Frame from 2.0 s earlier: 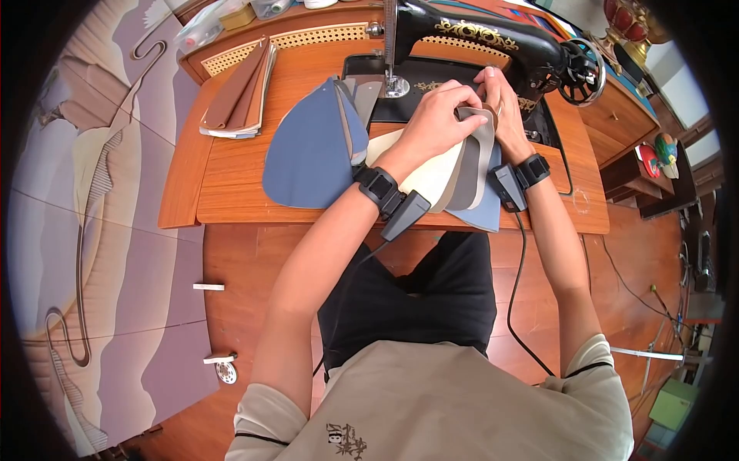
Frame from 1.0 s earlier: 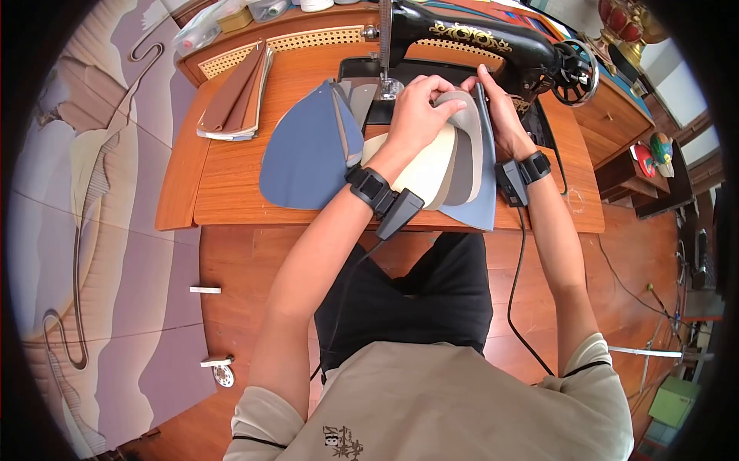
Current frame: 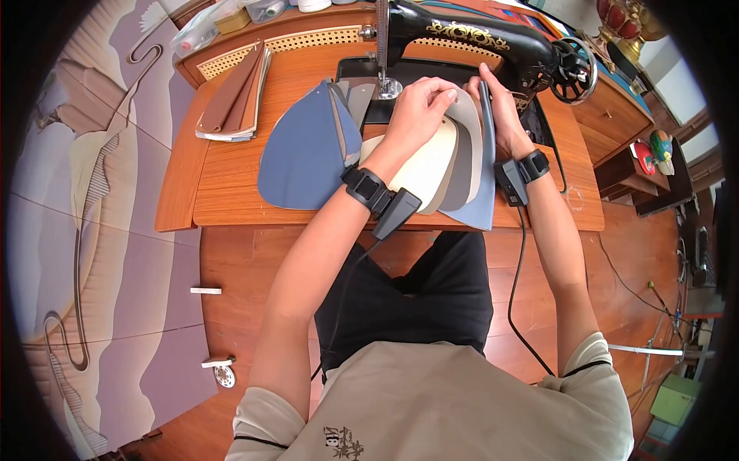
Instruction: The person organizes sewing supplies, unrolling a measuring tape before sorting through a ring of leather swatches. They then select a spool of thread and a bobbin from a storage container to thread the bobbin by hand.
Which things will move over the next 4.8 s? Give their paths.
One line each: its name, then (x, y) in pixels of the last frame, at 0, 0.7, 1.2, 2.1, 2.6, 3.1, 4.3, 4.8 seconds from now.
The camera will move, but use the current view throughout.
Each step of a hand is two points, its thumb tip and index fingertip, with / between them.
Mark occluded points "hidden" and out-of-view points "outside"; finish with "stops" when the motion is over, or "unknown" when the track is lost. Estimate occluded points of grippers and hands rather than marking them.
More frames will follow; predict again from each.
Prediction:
left hand: (451, 94)/(456, 93) (455, 98)/(462, 92) (454, 95)/(458, 94) (457, 105)/(458, 104) (458, 108)/(460, 101) (455, 96)/(458, 94) (462, 106)/(459, 104) (467, 113)/(462, 110)

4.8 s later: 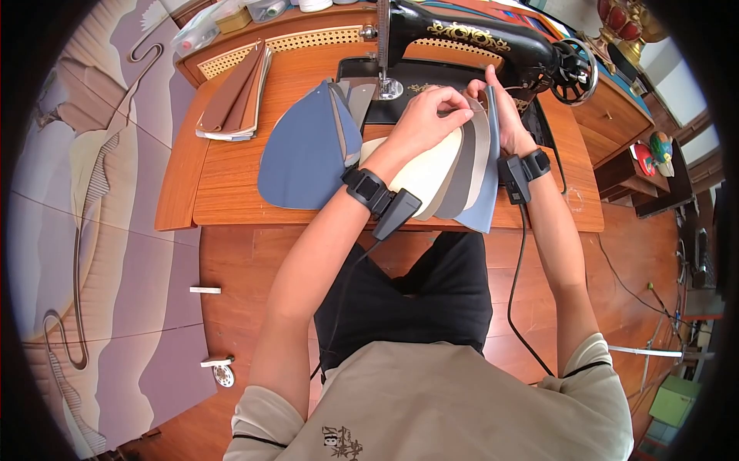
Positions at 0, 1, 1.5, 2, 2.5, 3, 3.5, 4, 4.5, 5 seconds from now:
left hand: (467, 113)/(462, 110) (464, 113)/(453, 109) (456, 109)/(449, 104) (461, 95)/(461, 92) (459, 93)/(461, 91) (461, 101)/(460, 98) (464, 114)/(455, 107) (460, 112)/(448, 109) (448, 121)/(445, 117) (450, 139)/(452, 131)

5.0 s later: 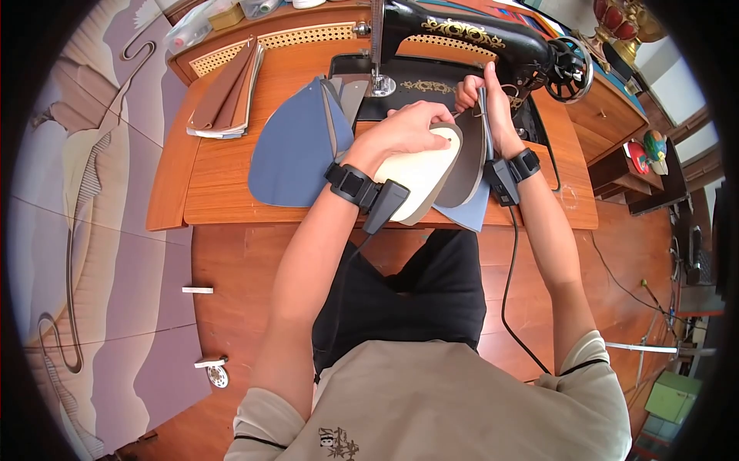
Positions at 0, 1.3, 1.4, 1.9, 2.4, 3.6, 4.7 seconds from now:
left hand: (443, 136)/(444, 128) (450, 129)/(458, 109) (444, 133)/(456, 113) (447, 121)/(456, 101) (459, 110)/(464, 94) (464, 113)/(468, 104) (465, 113)/(467, 102)

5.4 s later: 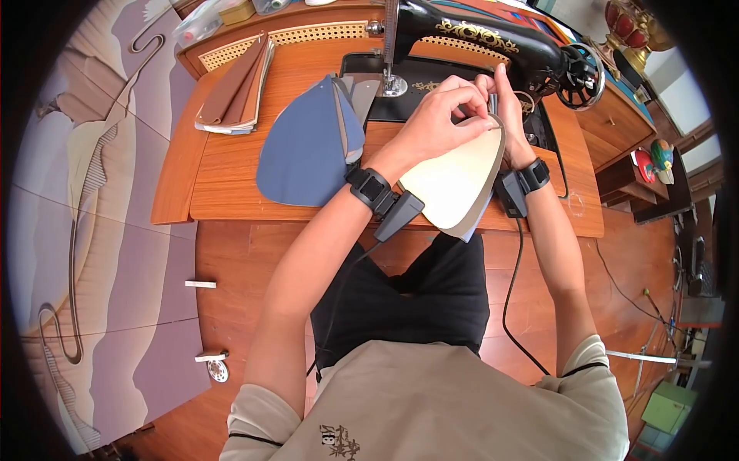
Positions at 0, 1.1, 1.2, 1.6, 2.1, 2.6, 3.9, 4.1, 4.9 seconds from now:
ring of cream, grey and blue leather swatches: (460, 176) (453, 164) (453, 165) (452, 166) (450, 164) (475, 160) (463, 163) (463, 169) (487, 162)
left hand: (487, 130)/(486, 118) (460, 81)/(458, 84) (458, 80)/(456, 83) (452, 77)/(450, 78) (449, 67)/(453, 71) (465, 80)/(468, 79) (467, 98)/(466, 96) (475, 102)/(473, 102) (484, 136)/(473, 132)
right hand: (502, 65)/(487, 100) (493, 67)/(456, 88) (494, 68)/(453, 86) (470, 112)/(448, 90) (470, 105)/(439, 91) (488, 83)/(472, 97) (480, 74)/(469, 93) (489, 72)/(484, 99) (514, 67)/(517, 97)

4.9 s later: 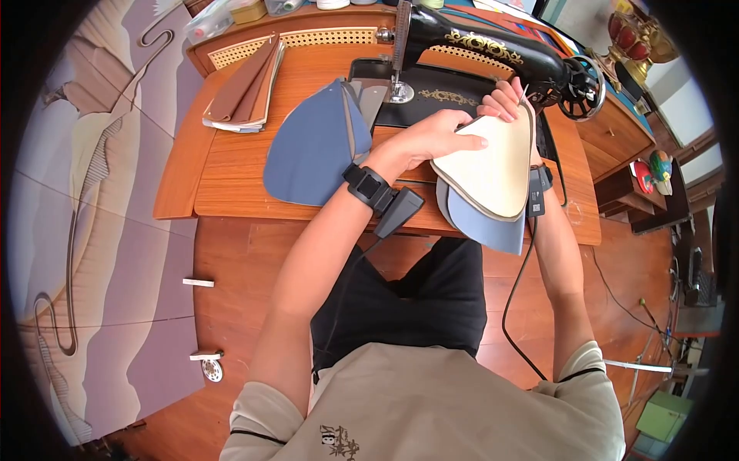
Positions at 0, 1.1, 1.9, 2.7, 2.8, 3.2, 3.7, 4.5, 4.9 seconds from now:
ring of cream, grey and blue leather swatches: (490, 168) (463, 179) (460, 169) (461, 175) (463, 173) (489, 158) (464, 159) (463, 171) (459, 171)
left hand: (488, 143)/(476, 139) (483, 129)/(465, 117) (466, 98)/(463, 106) (471, 102)/(466, 108) (473, 102)/(469, 108) (455, 74)/(463, 77) (420, 62)/(441, 75) (530, 118)/(576, 79) unknown
right hand: (517, 78)/(520, 107) (483, 81)/(460, 96) (493, 79)/(466, 95) (478, 96)/(465, 109) (479, 95)/(467, 107) (517, 71)/(513, 75) (482, 82)/(480, 84) (482, 98)/(475, 104) (488, 82)/(479, 105)

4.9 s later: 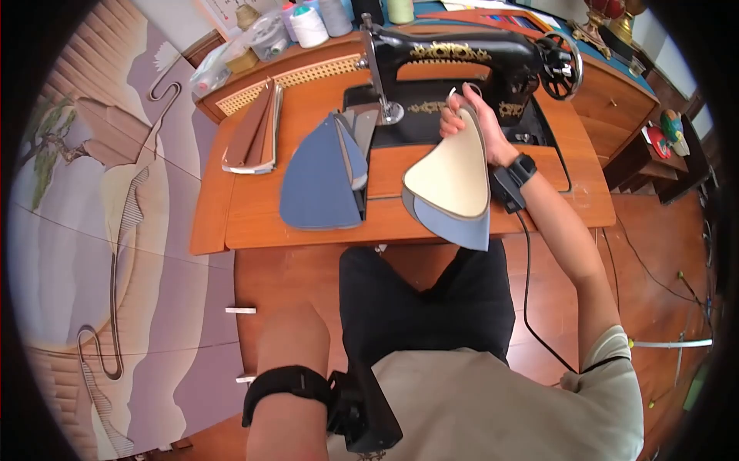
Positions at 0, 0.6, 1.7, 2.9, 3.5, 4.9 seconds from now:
ring of cream, grey and blue leather swatches: (453, 177) (451, 175) (450, 181) (461, 190) (461, 193) (464, 199)
dark blue leather swatches: (321, 179) (321, 179) (346, 173) (427, 187) (431, 194) (433, 193)
right hand: (462, 85)/(458, 110) (461, 84)/(457, 110) (465, 83)/(458, 118) (462, 83)/(460, 125) (453, 89)/(443, 118) (457, 89)/(441, 119)

